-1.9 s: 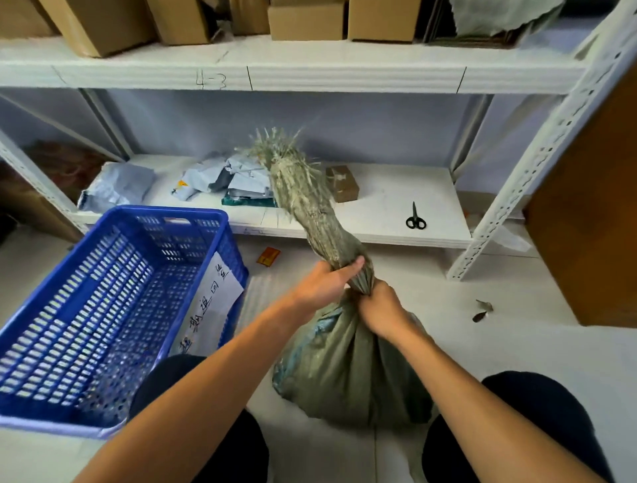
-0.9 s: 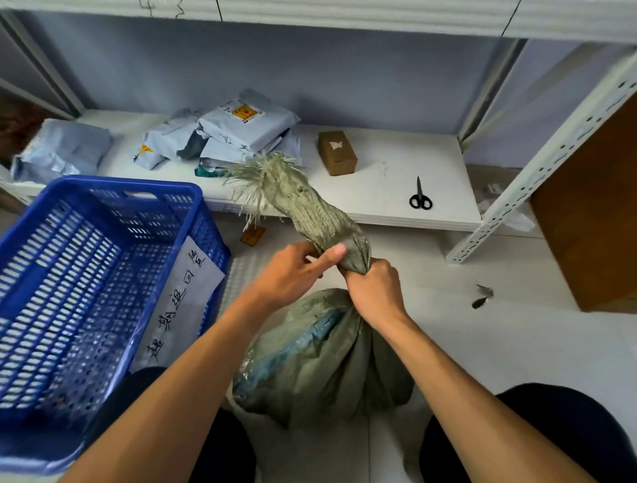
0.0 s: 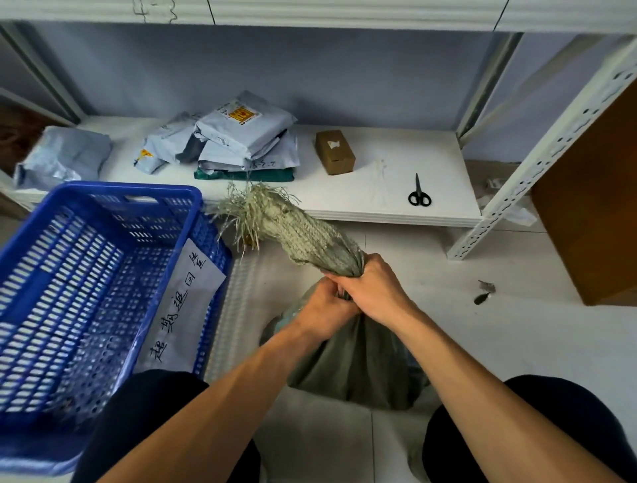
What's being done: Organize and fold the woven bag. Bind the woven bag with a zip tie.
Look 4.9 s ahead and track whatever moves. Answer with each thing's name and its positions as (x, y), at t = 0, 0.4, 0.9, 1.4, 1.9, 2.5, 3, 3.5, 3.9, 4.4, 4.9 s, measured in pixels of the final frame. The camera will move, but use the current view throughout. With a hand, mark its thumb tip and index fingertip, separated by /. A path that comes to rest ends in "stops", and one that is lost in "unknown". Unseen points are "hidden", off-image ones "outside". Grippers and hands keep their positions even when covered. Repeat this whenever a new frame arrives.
green woven bag: (348, 339) (349, 333) (339, 299) (340, 280) (336, 270) (338, 272) (335, 284) (327, 327) (308, 407) (322, 435) (321, 405)
white zip tie: hidden hidden hidden hidden (385, 186) (398, 192) (385, 186) (391, 248) (372, 316) (342, 313) (322, 312)
left hand: (359, 308)/(359, 291) (332, 275)/(334, 270) (322, 228)/(340, 250) (320, 220)/(332, 239) (325, 214)/(337, 234) (334, 217)/(346, 236) (342, 224)/(345, 240) (342, 254)/(344, 276) (312, 270)/(307, 317) (352, 307)/(341, 334) (340, 303)/(338, 320)
right hand: (322, 273)/(339, 274) (304, 273)/(329, 264) (380, 230)/(383, 247) (389, 205)/(394, 210) (399, 202)/(398, 202) (397, 214)/(400, 221) (404, 197)/(405, 201) (407, 285)/(407, 293) (371, 372)/(370, 380) (345, 376)/(350, 380) (336, 369)/(341, 365)

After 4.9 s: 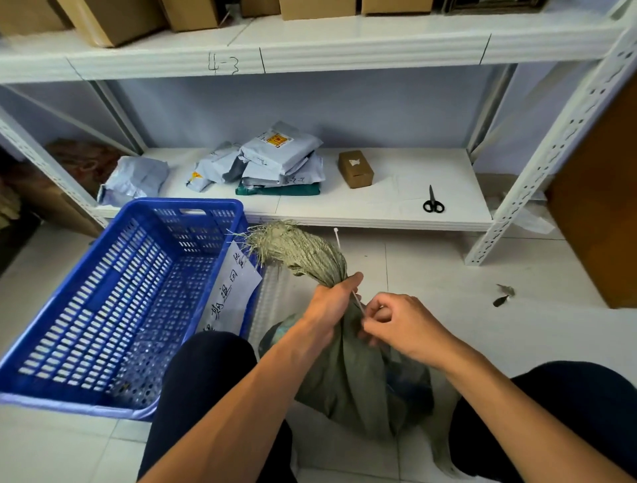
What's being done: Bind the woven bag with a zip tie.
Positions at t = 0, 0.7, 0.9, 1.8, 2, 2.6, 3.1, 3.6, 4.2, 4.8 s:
green woven bag: (348, 359) (347, 341) (348, 341) (350, 339) (350, 340) (356, 347) (354, 347) (355, 341) (348, 342) (347, 341)
white zip tie: (348, 279) (363, 303) (362, 299) (361, 316) (358, 322) (342, 310) (339, 313) (351, 300) (361, 286) (345, 280)
left hand: (363, 275)/(361, 293) (361, 258)/(359, 277) (362, 257)/(362, 276) (371, 277)/(371, 283) (373, 289)/(377, 293) (356, 255)/(361, 281) (358, 255)/(362, 282) (366, 249)/(374, 279) (355, 257)/(363, 273) (336, 258)/(343, 271)
right hand: (361, 323)/(364, 320) (359, 306)/(359, 309) (359, 303)/(360, 308) (369, 268)/(365, 281) (367, 274)/(367, 283) (367, 280)/(362, 284) (364, 283)/(360, 286) (375, 276)/(369, 279) (358, 293)/(355, 291) (333, 293)/(327, 284)

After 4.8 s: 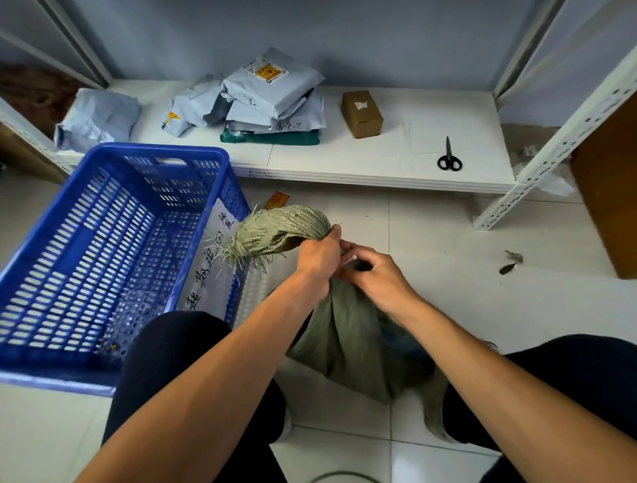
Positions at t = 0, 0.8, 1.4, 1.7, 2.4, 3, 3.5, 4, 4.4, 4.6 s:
green woven bag: (348, 324) (337, 320) (339, 318) (345, 316) (350, 318) (356, 311) (357, 315) (351, 318) stops
white zip tie: (348, 255) (316, 288) (328, 278) (350, 256) (348, 260) (354, 255) (351, 259) (355, 263) stops
left hand: (338, 228)/(347, 244) (355, 247)/(349, 254) (346, 250)/(350, 259) (345, 266)/(342, 264) (336, 261)/(336, 282) (338, 263)/(335, 264) (339, 262)/(340, 266) (322, 268)/(327, 273) (368, 248)/(359, 264) (364, 246)/(360, 271)
right hand: (334, 270)/(328, 260) (341, 270)/(337, 267) (338, 269)/(342, 266) (347, 260)/(348, 258) (345, 265)/(348, 264) (360, 253)/(367, 253) (363, 252)/(368, 252) (345, 274)/(348, 271) (344, 279)/(344, 269) (343, 281)/(342, 275)

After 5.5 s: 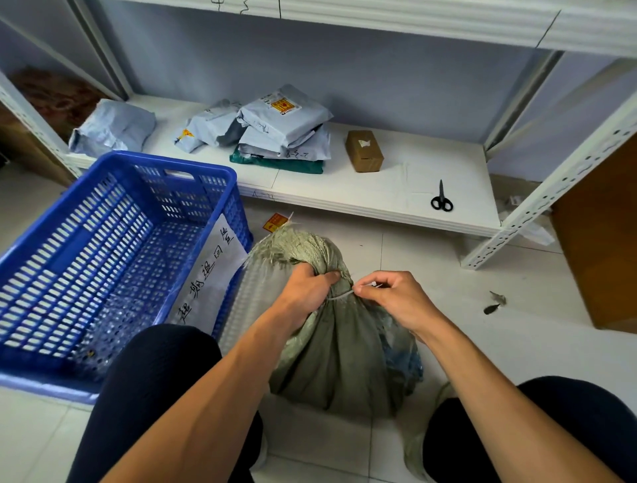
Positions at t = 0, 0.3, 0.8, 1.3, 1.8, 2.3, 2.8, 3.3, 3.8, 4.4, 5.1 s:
green woven bag: (333, 339) (339, 338) (343, 346) (336, 340) (341, 356) (346, 360) (346, 361) (350, 365) (346, 368) (347, 370) (344, 364)
white zip tie: (341, 295) (347, 294) (348, 293) (350, 292) (347, 295) (364, 299) (366, 294) (364, 296) (361, 298) (366, 308) (365, 297)
left hand: (338, 272)/(339, 277) (341, 279)/(348, 278) (364, 298)/(368, 296) (347, 281)/(341, 275) (326, 279)/(336, 238) (366, 300)/(357, 293) (360, 294)/(358, 302) (362, 296)/(362, 309) (355, 298)/(357, 317) (358, 300)/(360, 317) (352, 280)/(361, 295)
right hand: (354, 287)/(352, 286) (364, 282)/(366, 279) (373, 292)/(369, 288) (370, 282)/(367, 286) (362, 284)/(358, 286) (373, 284)/(371, 287) (373, 283)/(370, 288) (373, 291)/(366, 290) (364, 291)/(361, 295) (371, 293)/(365, 299) (374, 286)/(369, 293)

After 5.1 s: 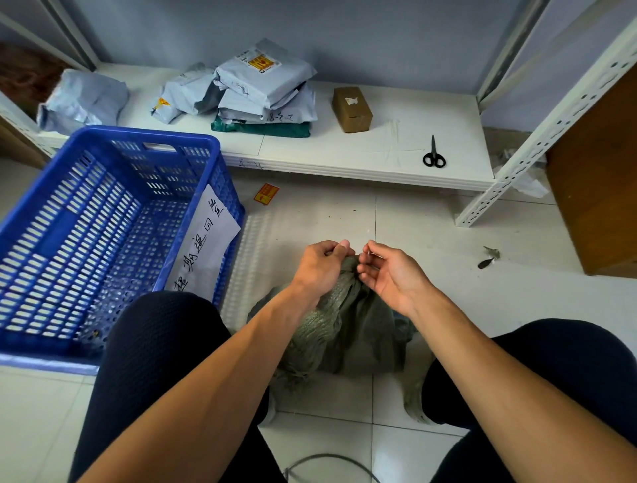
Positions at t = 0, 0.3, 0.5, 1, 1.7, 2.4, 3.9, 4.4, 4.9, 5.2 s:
white zip tie: (358, 255) (359, 254) (358, 252) (354, 249) (354, 247) (353, 249) (365, 274) (363, 261) (358, 271) (364, 265)
left hand: (344, 239)/(354, 253) (341, 237)/(354, 256) (343, 237)/(353, 257) (346, 243)/(346, 258) (344, 243)/(345, 257) (347, 241)/(347, 259) (361, 251)/(360, 258) (354, 254)/(355, 262) (353, 265)/(356, 265) (353, 269)/(349, 270)
right hand: (366, 243)/(362, 250) (366, 243)/(365, 251) (368, 245)/(367, 254) (369, 248)/(371, 257) (365, 247)/(368, 258) (357, 251)/(360, 261) (370, 252)/(372, 253) (389, 240)/(389, 244) (366, 263)/(362, 275) (378, 260)/(377, 262)

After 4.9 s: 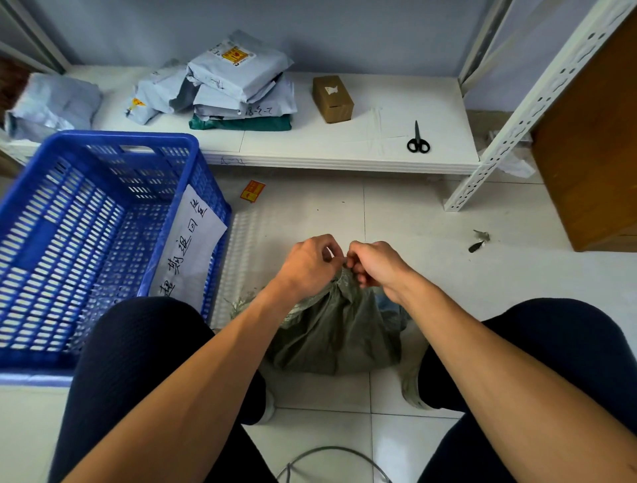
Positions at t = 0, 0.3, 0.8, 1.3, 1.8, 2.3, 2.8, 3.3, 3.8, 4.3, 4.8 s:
left hand: (338, 257)/(341, 257) (338, 261)/(335, 262) (354, 280)/(337, 268) (341, 275)/(340, 257) (340, 264)/(336, 259) (340, 270)/(333, 267) (344, 266)/(334, 262) (347, 281)/(339, 258) (337, 262)/(338, 263) (345, 264)/(334, 264) (341, 266)/(340, 273)
right hand: (351, 254)/(347, 266) (364, 250)/(362, 253) (364, 247)/(360, 256) (350, 260)/(346, 274) (349, 261)/(350, 270) (348, 261)/(347, 270) (354, 260)/(350, 267) (360, 254)/(361, 265) (361, 243)/(352, 256) (357, 239)/(349, 255) (349, 239)/(342, 258)

